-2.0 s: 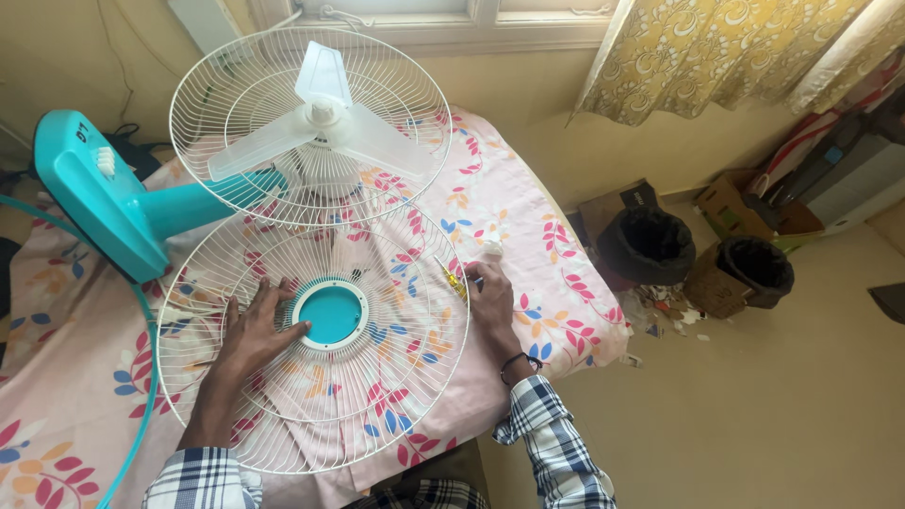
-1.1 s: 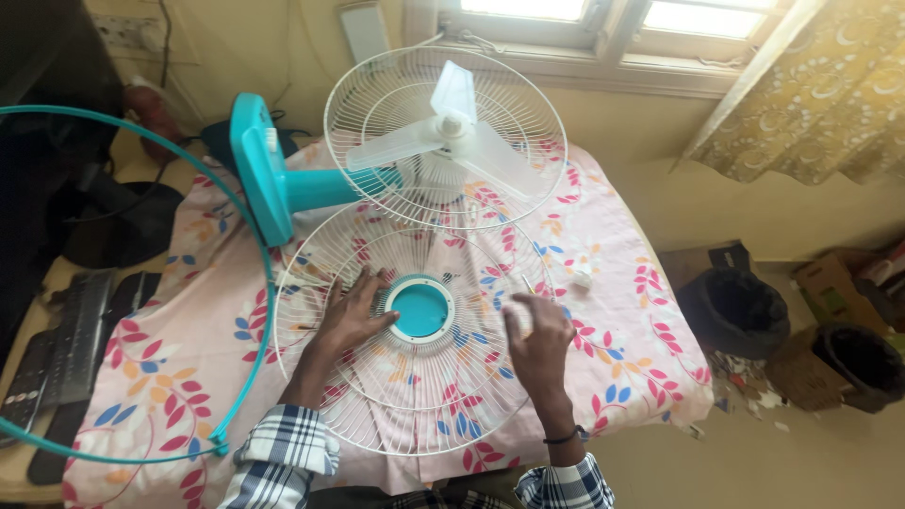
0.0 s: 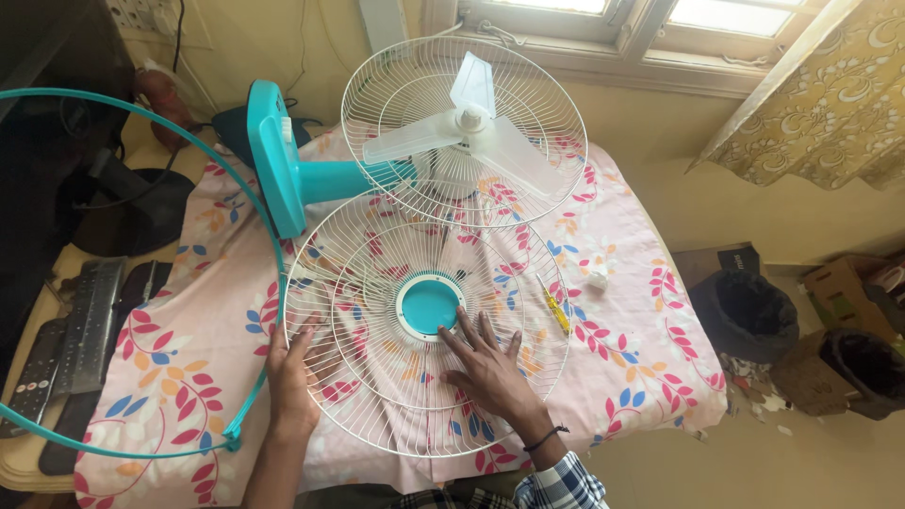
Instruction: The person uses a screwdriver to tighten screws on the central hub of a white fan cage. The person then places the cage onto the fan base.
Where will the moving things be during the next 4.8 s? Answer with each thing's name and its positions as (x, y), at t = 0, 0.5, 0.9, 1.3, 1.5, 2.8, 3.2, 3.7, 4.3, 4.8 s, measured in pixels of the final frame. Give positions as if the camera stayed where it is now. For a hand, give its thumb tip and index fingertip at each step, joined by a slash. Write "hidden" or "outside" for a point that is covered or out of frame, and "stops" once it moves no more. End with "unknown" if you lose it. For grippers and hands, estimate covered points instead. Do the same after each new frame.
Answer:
white wire front fan cage: (427, 317) (438, 309) (465, 301) (505, 296) (524, 288) (579, 272) (585, 254) (584, 240) stops
teal round hub cap: (430, 307) (430, 307) (430, 307) (430, 307) (430, 307) (456, 319) (473, 317) (491, 321) (503, 313) (562, 265)
left hand: (305, 333)/(296, 310) (310, 320)/(314, 308) (324, 311)/(352, 298) (378, 332)/(374, 314) (396, 337)/(385, 314) (439, 352)/(460, 338) (453, 353)/(473, 338) (471, 354)/(490, 341) (475, 333)/(490, 321) (476, 321)/(484, 302)
right hand: (444, 379)/(443, 330) (451, 458)/(444, 392) (484, 412)/(475, 394) (514, 402)/(507, 393) (525, 396)/(519, 387) (570, 366)/(566, 360) (576, 330)/(573, 326) (564, 324)/(564, 298) (526, 334)/(529, 327) (572, 279)/(569, 283)

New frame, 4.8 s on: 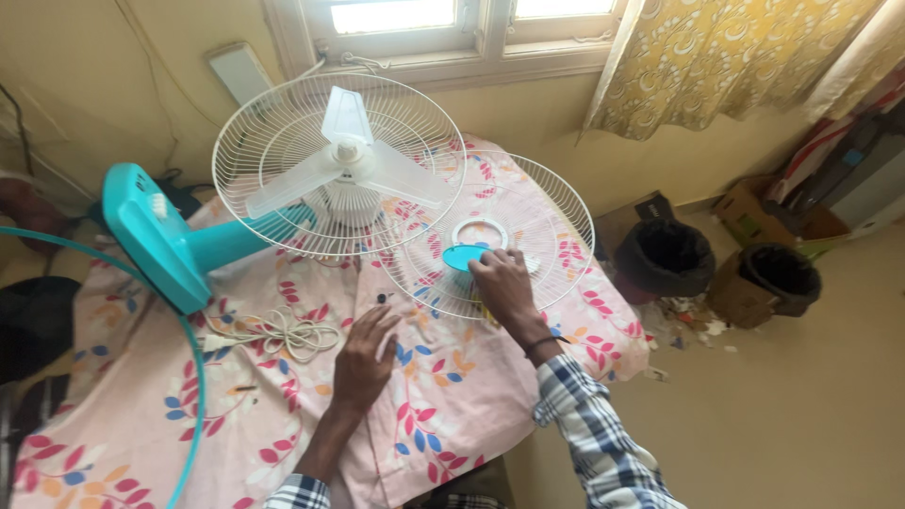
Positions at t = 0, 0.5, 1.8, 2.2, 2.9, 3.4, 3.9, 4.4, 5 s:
white wire front fan cage: (482, 236) (482, 236) (466, 249) (468, 252) (461, 263) (479, 251) (496, 208) (483, 204) (509, 277)
teal round hub cap: (468, 257) (475, 248) (461, 260) (459, 266) (452, 272) (467, 260) (482, 216) (472, 211) (493, 275)
left hand: (392, 336)/(394, 315) (368, 331)/(369, 314) (389, 304)/(376, 291) (373, 306)/(371, 295) (371, 308)/(363, 293) (367, 315)/(362, 302) (368, 324)/(370, 312) (361, 327)/(364, 315) (370, 325)/(357, 309)
right hand: (478, 269)/(477, 273) (462, 280)/(473, 275) (472, 296)/(474, 268) (512, 292)/(521, 278) (466, 366)/(464, 358) (475, 345)/(474, 338) (482, 283)/(483, 274) (475, 280)/(478, 276) (496, 391)/(490, 384)

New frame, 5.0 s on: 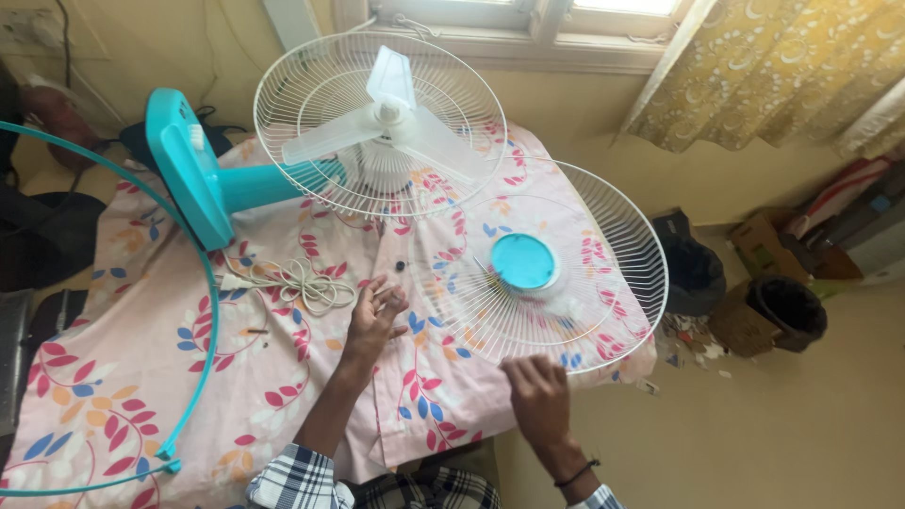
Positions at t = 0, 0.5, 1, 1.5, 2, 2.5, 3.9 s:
white wire front fan cage: (537, 266) (439, 318) (333, 347) (133, 332) outside outside outside
teal round hub cap: (522, 262) (425, 320) (313, 360) (208, 324) (210, 260) (200, 253) (150, 311)
left hand: (396, 293)/(384, 277) (319, 350)/(309, 334) (173, 426)/(161, 401) outside outside outside (216, 303)/(203, 296)
right hand: (509, 373)/(504, 366) (434, 486)/(435, 447) (320, 415)/(316, 366) (258, 345)/(253, 339) (246, 281)/(245, 274) (224, 282)/(229, 267) (283, 295)/(266, 278)

